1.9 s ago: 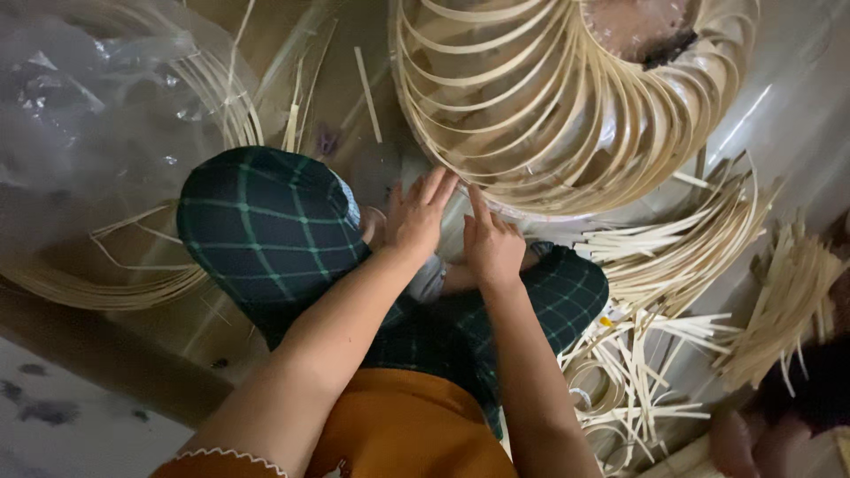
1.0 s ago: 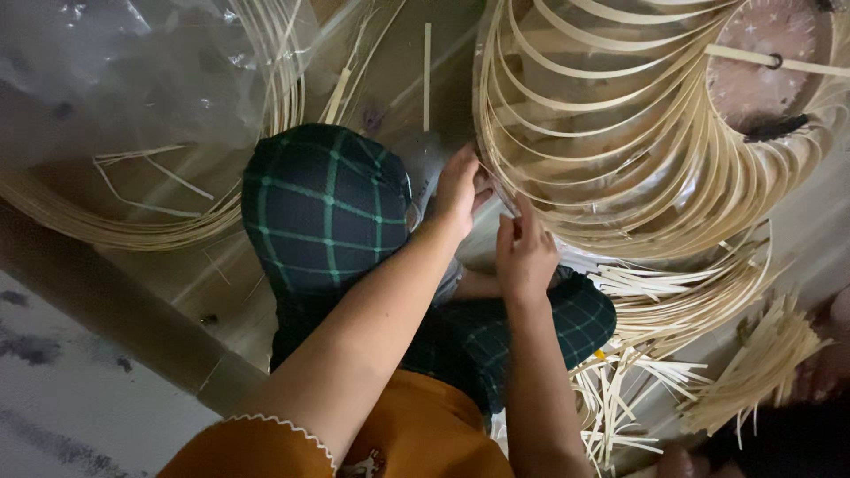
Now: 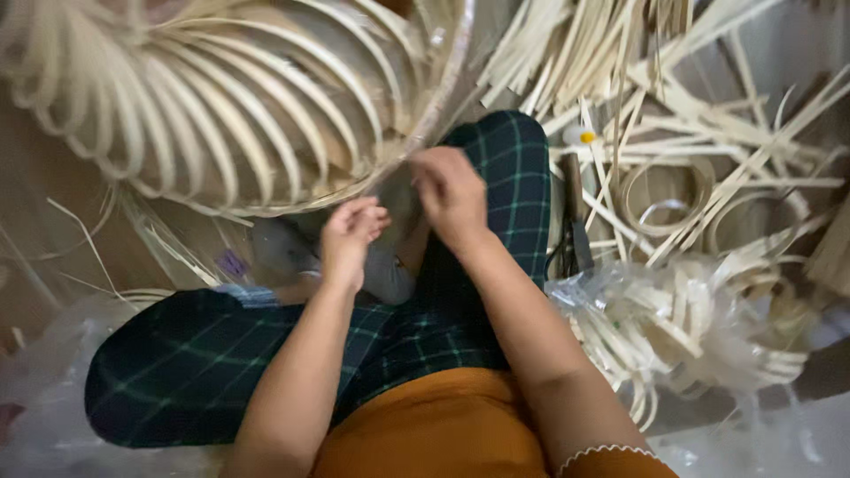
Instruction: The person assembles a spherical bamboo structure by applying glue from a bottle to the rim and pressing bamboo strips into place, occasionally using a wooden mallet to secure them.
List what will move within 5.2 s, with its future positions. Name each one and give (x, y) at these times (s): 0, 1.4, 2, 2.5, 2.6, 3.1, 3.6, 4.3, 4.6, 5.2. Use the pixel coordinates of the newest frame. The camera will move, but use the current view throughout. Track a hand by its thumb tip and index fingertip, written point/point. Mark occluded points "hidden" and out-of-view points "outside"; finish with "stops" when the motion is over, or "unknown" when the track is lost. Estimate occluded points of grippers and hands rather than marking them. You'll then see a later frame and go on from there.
spherical bamboo strip frame: (246, 86) (320, 115) (310, 117) (308, 122) (311, 122) (312, 120) (309, 122) (310, 121) (311, 122) (320, 121)
left hand: (370, 210)/(375, 200) (361, 230)/(371, 186) (358, 229)/(366, 185) (365, 228)/(368, 183) (366, 227)/(368, 182) (365, 227)/(374, 184) (371, 230)/(373, 181) (371, 223)/(368, 180) (370, 227)/(371, 182) (364, 223)/(374, 178)
right hand: (419, 166)/(416, 151) (402, 174)/(417, 163) (398, 167)/(409, 158) (396, 167)/(409, 158) (397, 169)/(409, 158) (398, 165)/(409, 158) (399, 164)/(410, 159) (395, 166)/(407, 159) (398, 167)/(409, 159) (413, 165)/(421, 154)

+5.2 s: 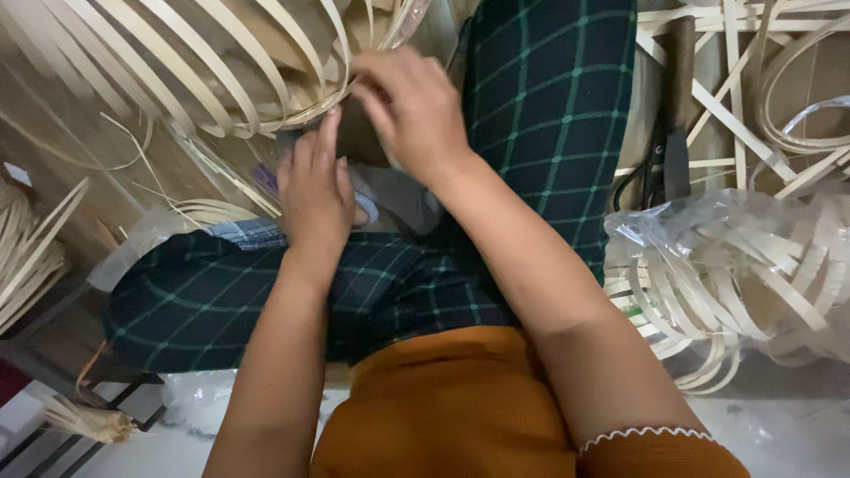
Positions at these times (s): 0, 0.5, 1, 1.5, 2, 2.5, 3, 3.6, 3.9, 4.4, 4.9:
spherical bamboo strip frame: (219, 50) (234, 54) (226, 51) (243, 55) (220, 61) (203, 72) (217, 80) (219, 73) (217, 78) (201, 48) (207, 26)
wooden-handled knife: (679, 109) (679, 109) (669, 102) (663, 98) outside (429, 183) (361, 189) (327, 192) (421, 217) (426, 151) outside
left hand: (344, 166)/(334, 110) (340, 167)/(339, 114) (354, 174)/(337, 113) (357, 167)/(351, 109) (348, 170)/(338, 110) (344, 170)/(334, 109) (343, 164)/(332, 108) (345, 156)/(338, 104) (341, 160)/(340, 101) (341, 155)/(343, 103) (355, 151)/(353, 89)
right hand: (361, 86)/(362, 68) (372, 83)/(365, 61) (684, 57)/(698, 38) (646, 127)/(678, 106) (787, 152)/outside (389, 188)/(411, 157) (334, 188)/(331, 156) (340, 190)/(312, 156) (410, 239)/(410, 229) (372, 166)/(379, 121) (699, 112)/(768, 92)

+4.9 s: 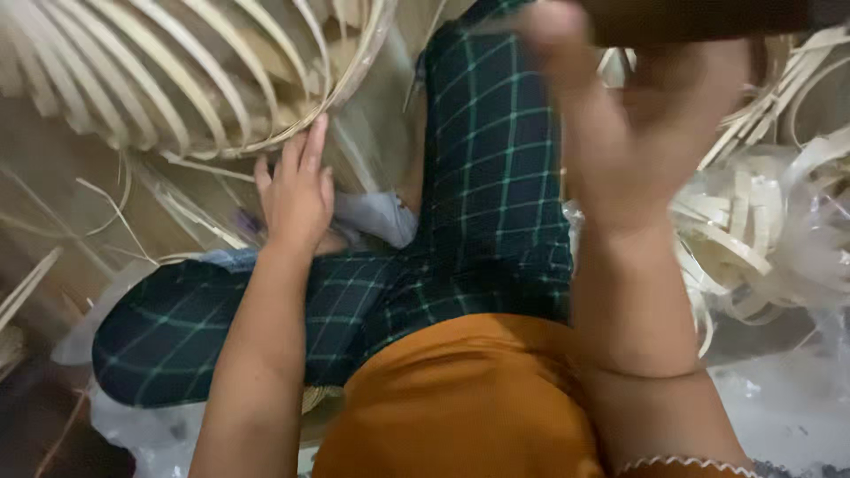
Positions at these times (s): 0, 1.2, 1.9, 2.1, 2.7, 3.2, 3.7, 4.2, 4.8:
spherical bamboo strip frame: (193, 64) (155, 1) outside outside (157, 4) (158, 7) (164, 11) (167, 18) (182, 31)
wooden-handled knife: (651, 19) hidden (610, 123) stops
glue bottle with yellow nozzle: hidden (588, 41) (419, 69) (393, 77) (384, 81) (378, 89) (384, 80) (397, 77) (425, 74)
left hand: (329, 167)/(322, 109) (291, 156)/(283, 129) (258, 113)/(265, 87) (259, 113)/(267, 87) (258, 111)/(267, 90) (263, 110)/(271, 87) (264, 113)/(272, 91) (268, 120)/(273, 97) (301, 141)/(293, 122)
right hand: (571, 49)/(609, 25) (576, 41)/(609, 5) (416, 72)/(438, 2) (386, 72)/(410, 1) (368, 71)/(398, 0) (365, 82)/(390, 12) (366, 72)/(393, 3) (390, 69)/(417, 10) (413, 66)/(421, 48)

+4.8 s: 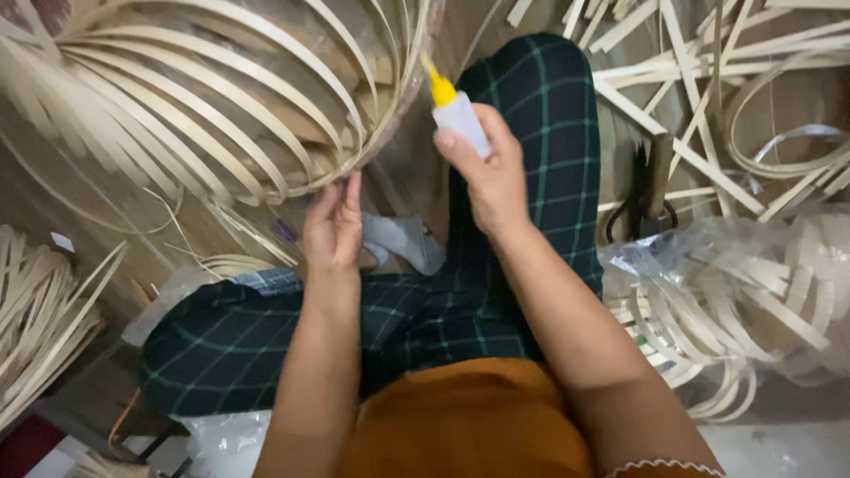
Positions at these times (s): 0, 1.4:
spherical bamboo strip frame: (219, 86) (239, 107)
glue bottle with yellow nozzle: (457, 119) (413, 121)
left hand: (331, 185)/(324, 163) (359, 198)/(363, 163)
right hand: (440, 135)/(450, 111) (390, 133)/(421, 108)

